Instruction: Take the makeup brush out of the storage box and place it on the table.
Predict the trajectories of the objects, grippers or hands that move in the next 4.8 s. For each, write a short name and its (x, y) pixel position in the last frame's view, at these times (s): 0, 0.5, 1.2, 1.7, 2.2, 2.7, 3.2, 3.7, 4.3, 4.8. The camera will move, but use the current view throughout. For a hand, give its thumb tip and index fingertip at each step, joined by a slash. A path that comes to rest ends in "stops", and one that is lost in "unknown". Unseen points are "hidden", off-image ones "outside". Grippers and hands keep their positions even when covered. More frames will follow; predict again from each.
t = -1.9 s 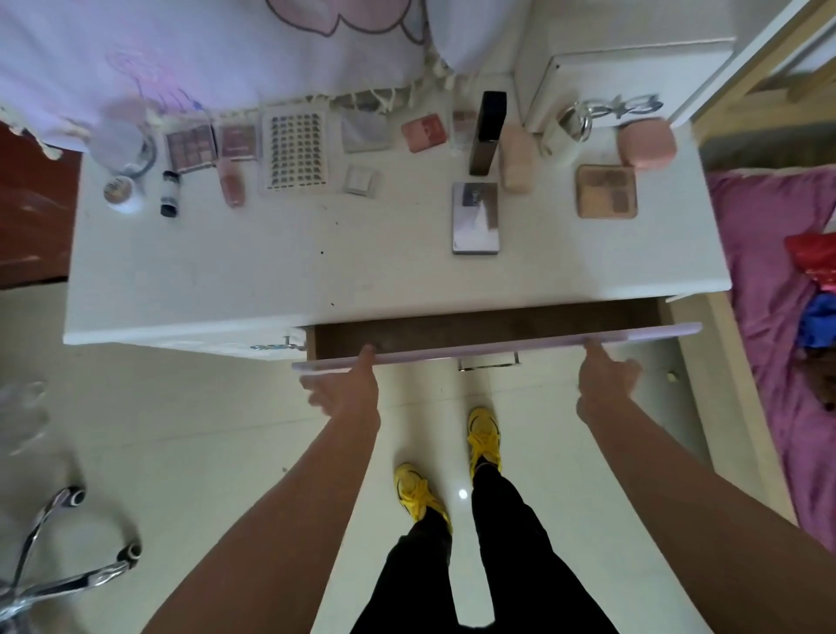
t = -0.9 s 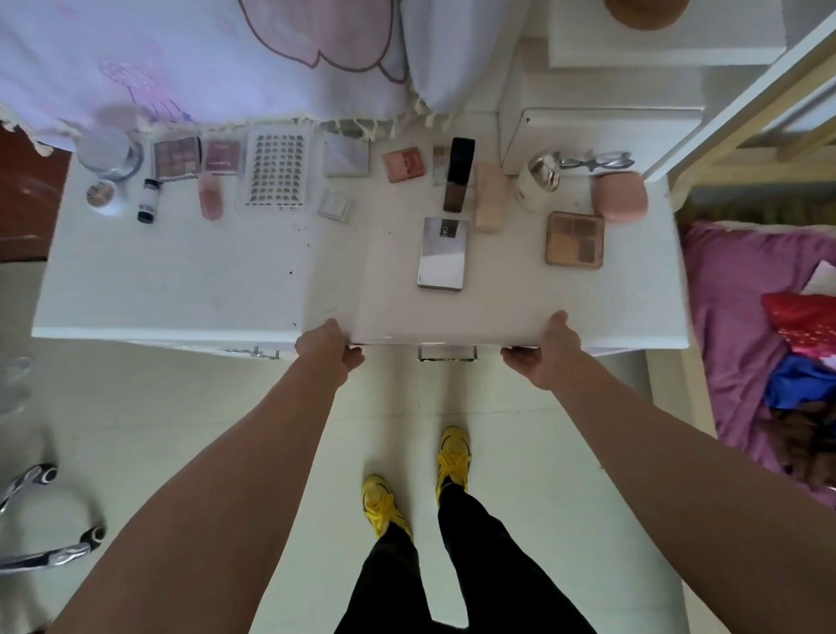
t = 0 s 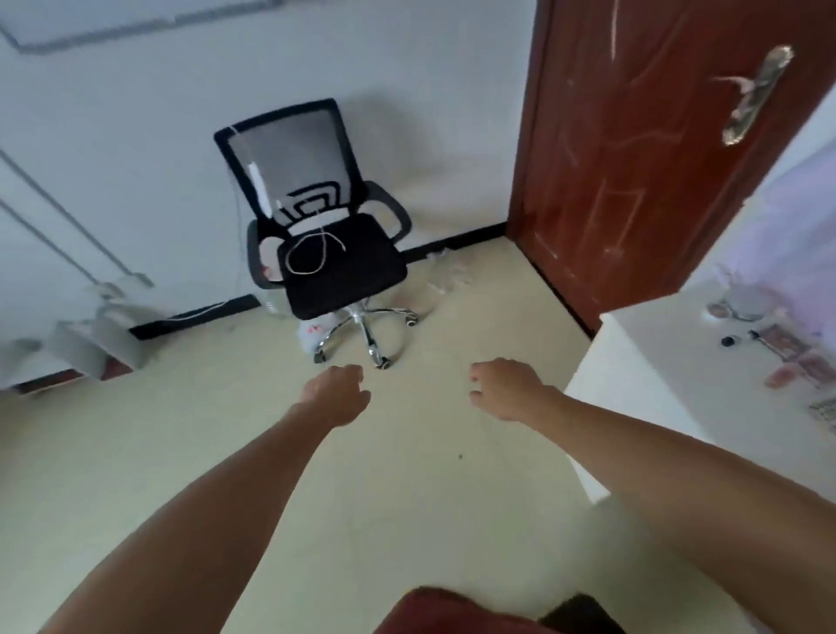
left hand: (367, 389)/(360, 376) (29, 487)/(25, 483) outside outside outside outside outside outside outside outside
right hand: (473, 390)/(478, 379) (148, 401)/(151, 390) outside outside outside outside outside outside outside outside

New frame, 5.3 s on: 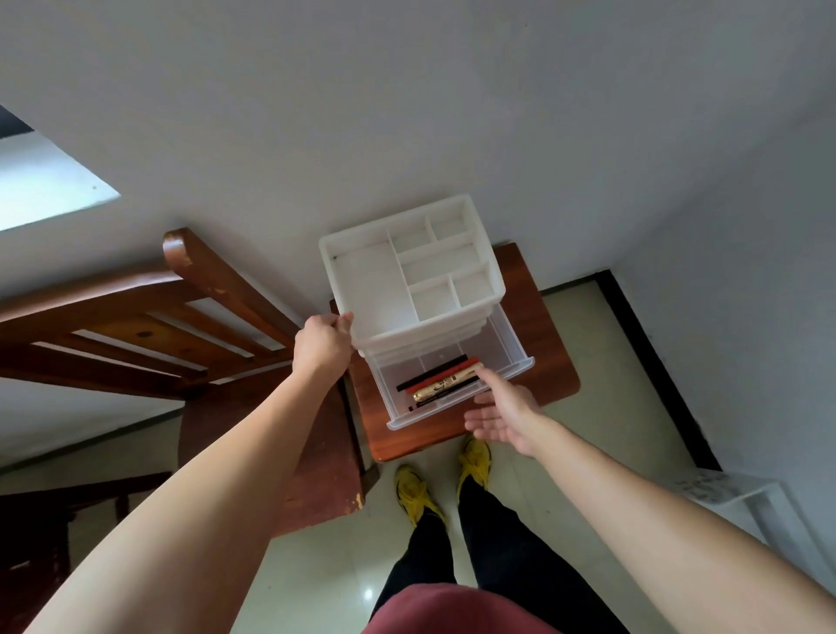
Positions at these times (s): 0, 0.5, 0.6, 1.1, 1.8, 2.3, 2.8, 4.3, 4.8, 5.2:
clear plastic organizer drawer: (451, 370) (451, 370) (451, 370) (451, 370) (451, 370) (451, 370) (451, 370) (422, 345) (441, 372) hidden
black eyeliner pen: (432, 373) (432, 373) (420, 378) (477, 336) (478, 345) (455, 348) (530, 333) (451, 365) (315, 498) outside
red makeup pencil: (441, 376) (441, 376) (441, 376) (441, 376) (442, 321) (421, 337) (465, 366) (280, 448) outside hidden
gold mascara tube: (445, 383) (445, 383) (445, 383) (445, 383) (445, 383) (462, 321) (550, 292) (433, 417) outside outside
thin black makeup pencil: (445, 393) (445, 393) (445, 393) (445, 393) (445, 393) (445, 393) (483, 356) (239, 509) outside hidden
left hand: (344, 310)/(352, 336) (341, 350)/(343, 356) (333, 364)/(334, 366) (404, 372)/(414, 373) (408, 358)/(412, 349) (391, 368)/(393, 367) (419, 385)/(428, 385) (300, 412)/(303, 420) outside/(226, 623) outside
right hand: (472, 375)/(474, 403) (434, 374)/(436, 357) (431, 380)/(435, 365) (496, 338)/(495, 339) (488, 349)/(481, 345) (465, 358)/(467, 350) (512, 345)/(534, 357) (424, 352)/(421, 355) (312, 504)/(344, 486) outside

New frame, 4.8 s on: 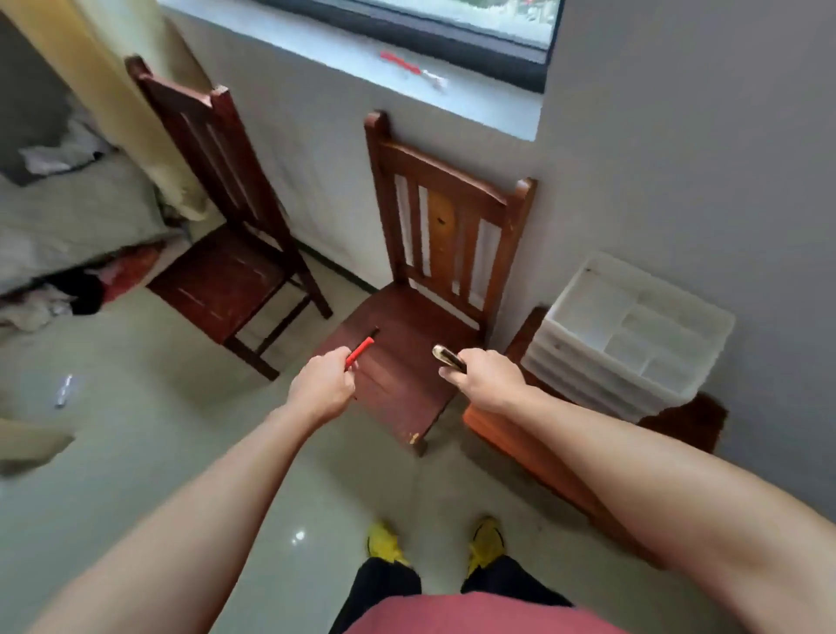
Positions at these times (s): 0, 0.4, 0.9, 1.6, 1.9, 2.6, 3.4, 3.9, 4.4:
black eyeliner pen: (455, 359) (137, 480) outside outside hidden hidden hidden hidden hidden
red makeup pencil: (357, 353) outside outside hidden hidden hidden hidden hidden hidden
gold mascara tube: (445, 358) (121, 494) outside outside hidden hidden hidden hidden hidden
thin black makeup pencil: (366, 342) outside outside hidden hidden hidden hidden hidden hidden
left hand: (344, 365)/(351, 370) outside outside unknown
right hand: (440, 368)/(462, 380) (130, 496)/(160, 476) outside outside unknown

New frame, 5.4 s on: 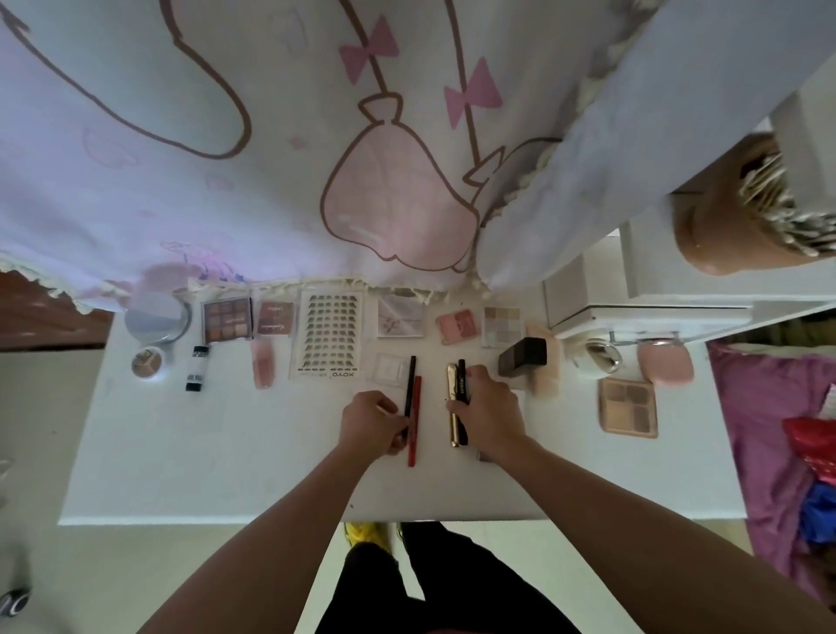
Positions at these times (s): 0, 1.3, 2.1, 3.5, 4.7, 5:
left hand: (404, 421)/(394, 416) outside unknown
right hand: (449, 398)/(464, 377) outside unknown

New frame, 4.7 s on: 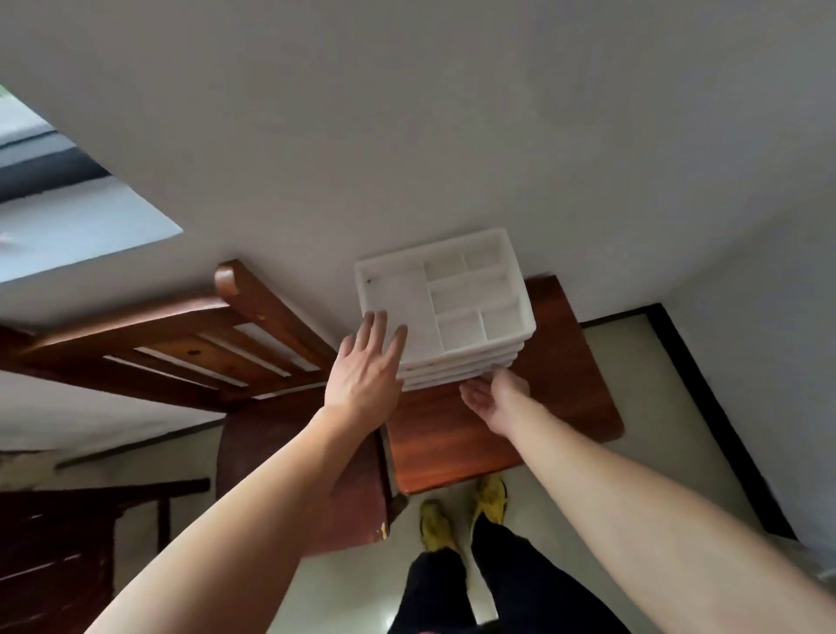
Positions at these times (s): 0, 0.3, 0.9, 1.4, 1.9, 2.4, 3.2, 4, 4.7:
clear plastic organizer drawer: (452, 379) (455, 379) (464, 393) (471, 404) stops
pair of black eyebrow pencils: hidden hidden hidden (431, 396) (431, 396) (462, 392) (448, 363) (410, 389) (385, 400)
pair of pink cosmetic sticks: hidden hidden hidden (469, 397) (469, 397) (469, 397) (472, 394) (464, 394) (520, 442)
left hand: (402, 375)/(400, 320) (393, 377)/(406, 331) (385, 373)/(409, 324) (389, 381)/(406, 335) (406, 424)/(409, 426) (433, 413)/(444, 391) (432, 389)/(439, 372) (397, 437)/(411, 431) (388, 397)/(368, 408)
right hand: (487, 370)/(474, 375) (498, 347)/(467, 357) (516, 387)/(480, 394) (526, 410)/(487, 417) (524, 414)/(513, 420) (548, 396)/(549, 388) (491, 406)/(490, 399) (490, 404)/(496, 412) (508, 438)/(506, 438)

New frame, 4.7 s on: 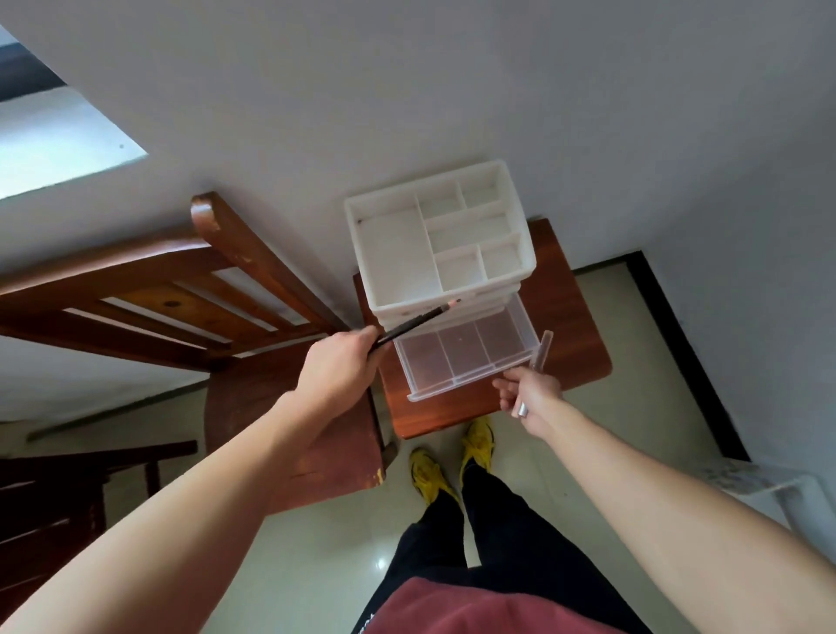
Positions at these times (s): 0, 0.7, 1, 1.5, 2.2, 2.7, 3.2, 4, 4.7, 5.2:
clear plastic organizer drawer: (466, 352) (451, 322) (452, 326) (452, 326) hidden hidden hidden hidden hidden hidden
pair of black eyebrow pencils: (408, 325) (381, 270) (355, 272) outside hidden hidden hidden hidden hidden hidden
pair of pink cosmetic sticks: (533, 374) (479, 315) (468, 322) (398, 439) outside hidden hidden hidden hidden hidden
left hand: (387, 340)/(368, 352) (378, 286)/(360, 299) (368, 293)/(356, 312) (257, 448)/(292, 465) outside unknown
right hand: (506, 378)/(504, 378) (462, 312)/(457, 312) (458, 325)/(450, 320) (405, 406)/(399, 413) outside outside unknown

